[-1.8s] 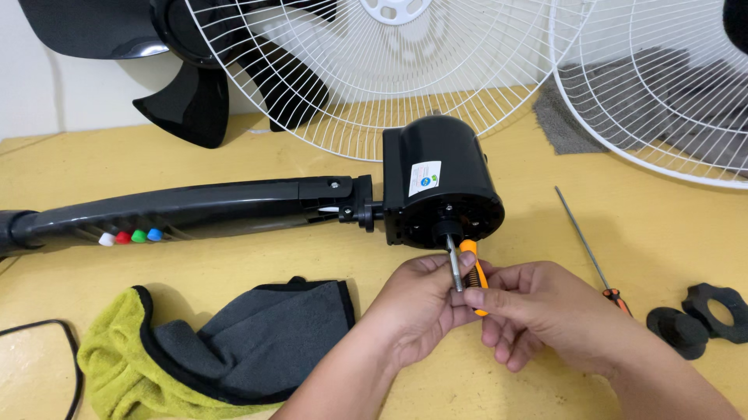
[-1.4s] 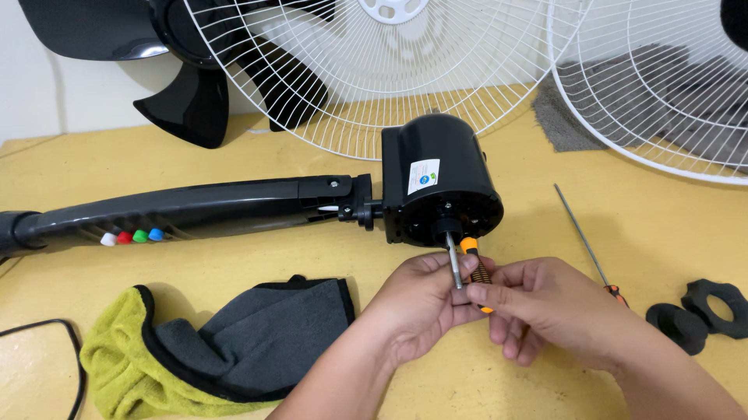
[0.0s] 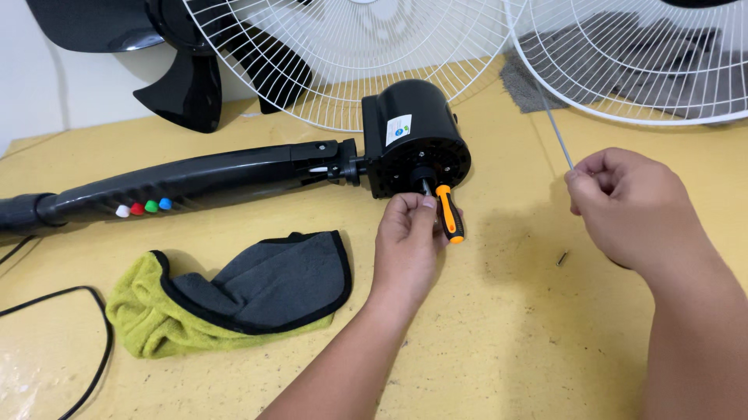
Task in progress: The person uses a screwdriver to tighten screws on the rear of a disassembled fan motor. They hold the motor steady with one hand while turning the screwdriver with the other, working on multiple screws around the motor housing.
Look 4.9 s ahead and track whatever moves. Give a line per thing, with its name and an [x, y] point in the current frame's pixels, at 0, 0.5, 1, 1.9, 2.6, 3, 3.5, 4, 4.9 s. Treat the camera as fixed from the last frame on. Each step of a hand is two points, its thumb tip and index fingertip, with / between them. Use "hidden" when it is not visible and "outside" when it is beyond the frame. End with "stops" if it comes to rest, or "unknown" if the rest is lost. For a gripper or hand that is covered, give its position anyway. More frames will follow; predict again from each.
long screwdriver with orange-red striped handle: [576, 177] [529, 255] [473, 285] [424, 269] [417, 270] [421, 259] [408, 270] [402, 271] [413, 265]
left hand: [428, 197]/[433, 204] [441, 203]/[432, 206] [432, 213]/[417, 182] [430, 208]/[408, 187] [432, 203]/[402, 180] [433, 205]/[403, 179] [434, 204]/[404, 182] stops
right hand: [574, 179]/[578, 191] [535, 270]/[531, 245] [477, 295]/[473, 269] [427, 273]/[431, 247] [425, 274]/[429, 248] [425, 257]/[425, 241] [403, 274]/[422, 246] [399, 284]/[417, 253] [418, 277]/[424, 232]

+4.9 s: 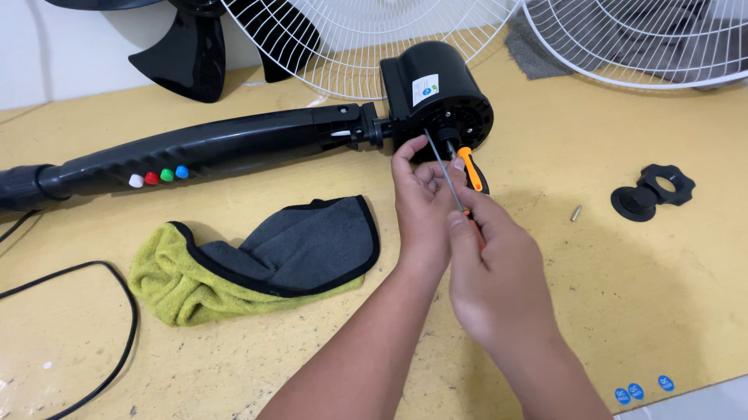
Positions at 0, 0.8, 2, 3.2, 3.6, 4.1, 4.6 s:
long screwdriver with orange-red striped handle: [460, 208] [442, 209] [469, 224] [462, 217] [469, 205] [513, 201] [561, 134]
black fan motor on its stand: [438, 100] [437, 101] [443, 106] [457, 111] [452, 108] [450, 101] [448, 98]
left hand: [458, 163]/[429, 145] [462, 170]/[428, 143] [467, 173]/[423, 149] [438, 99]/[437, 66] [435, 87]/[431, 61] [431, 81]/[428, 54] [428, 81]/[425, 55]
right hand: [460, 223]/[459, 183] [436, 228]/[448, 187] [466, 237]/[471, 203] [455, 234]/[462, 202] [466, 222]/[471, 192] [515, 220]/[517, 197] [585, 138]/[570, 132]

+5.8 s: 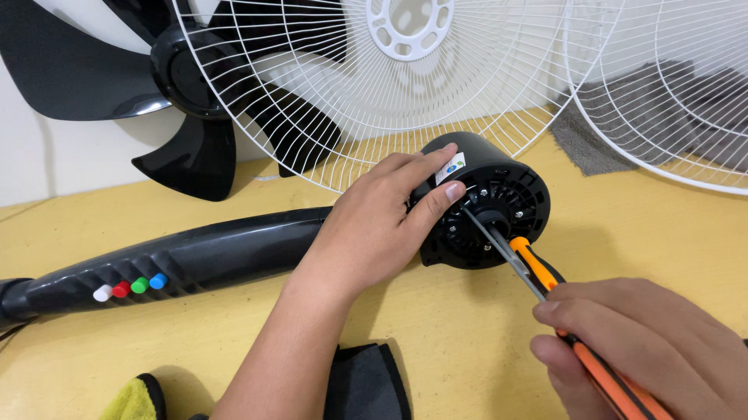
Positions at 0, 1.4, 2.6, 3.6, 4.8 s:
long screwdriver with orange-red striped handle: [555, 313] [562, 293] [540, 311] [542, 331] [677, 326]
right hand: [539, 334]/[568, 306] [574, 294]/[566, 294] [513, 336]/[523, 309] [545, 389]/[534, 373] [683, 344]/[675, 371]

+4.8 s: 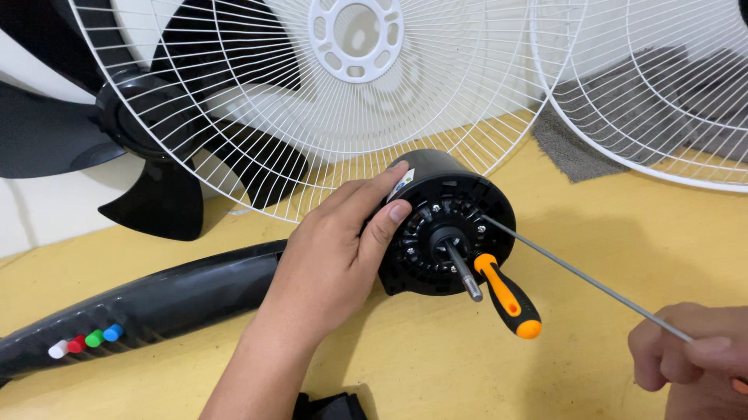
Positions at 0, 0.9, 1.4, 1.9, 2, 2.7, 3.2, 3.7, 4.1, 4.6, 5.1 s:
long screwdriver with orange-red striped handle: [676, 333] [633, 341] [571, 341] [609, 342] [615, 341] [614, 338] [643, 326] [642, 341] [677, 351] [643, 342] [684, 403]
left hand: [403, 208]/[400, 168] [411, 212]/[405, 170] [415, 226]/[408, 177] [416, 231]/[408, 178] [415, 228]/[408, 177] [420, 235]/[413, 180] [420, 236]/[411, 178] [417, 226]/[409, 177] [410, 214]/[403, 172] stops
right hand: [682, 353]/[680, 383] [668, 403]/[630, 342] [551, 368]/[569, 329] [628, 342]/[598, 331] [650, 354]/[606, 339] [643, 351]/[619, 337] [711, 328]/[644, 319] [709, 380]/[648, 340] [712, 385]/[675, 352] [712, 371]/[650, 338] outside

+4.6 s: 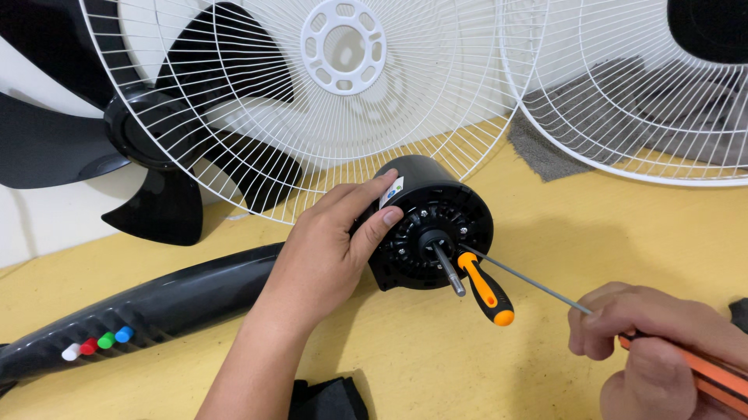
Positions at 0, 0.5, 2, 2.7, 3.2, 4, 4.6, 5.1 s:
long screwdriver with orange-red striped handle: [602, 320] [639, 373] [519, 365] [491, 349] [478, 342] [464, 347] [494, 347] [495, 378]
black fan motor on its stand: [429, 223] [430, 219] [425, 218] [422, 218] stops
left hand: [397, 212]/[391, 174] [398, 209]/[391, 171] [391, 206]/[387, 171] [389, 206]/[385, 169] [387, 205]/[383, 169] stops
right hand: [656, 340]/[610, 317] [622, 408]/[632, 389] [509, 399]/[525, 383] [480, 367]/[486, 353] [471, 357]/[477, 348] [452, 358]/[461, 352] [496, 357]/[496, 350] [492, 393]/[496, 376]

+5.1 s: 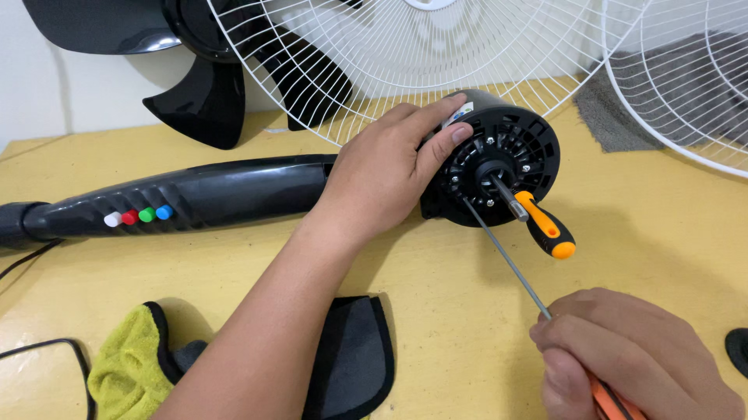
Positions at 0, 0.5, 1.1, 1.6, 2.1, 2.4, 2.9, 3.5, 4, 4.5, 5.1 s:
long screwdriver with orange-red striped handle: [553, 323] [527, 298] [588, 376] [610, 277] [618, 286] [627, 300] [584, 299] [636, 379] [554, 319] [549, 303] [529, 285]
right hand: [547, 336]/[553, 322] [509, 308]/[522, 301] [583, 405]/[580, 389] [622, 289]/[613, 281] [628, 288]/[616, 285] [623, 295]/[613, 301] [573, 292]/[581, 282] [579, 366]/[604, 368] [534, 330]/[546, 316] [542, 309]/[549, 304] [508, 287]/[517, 281]

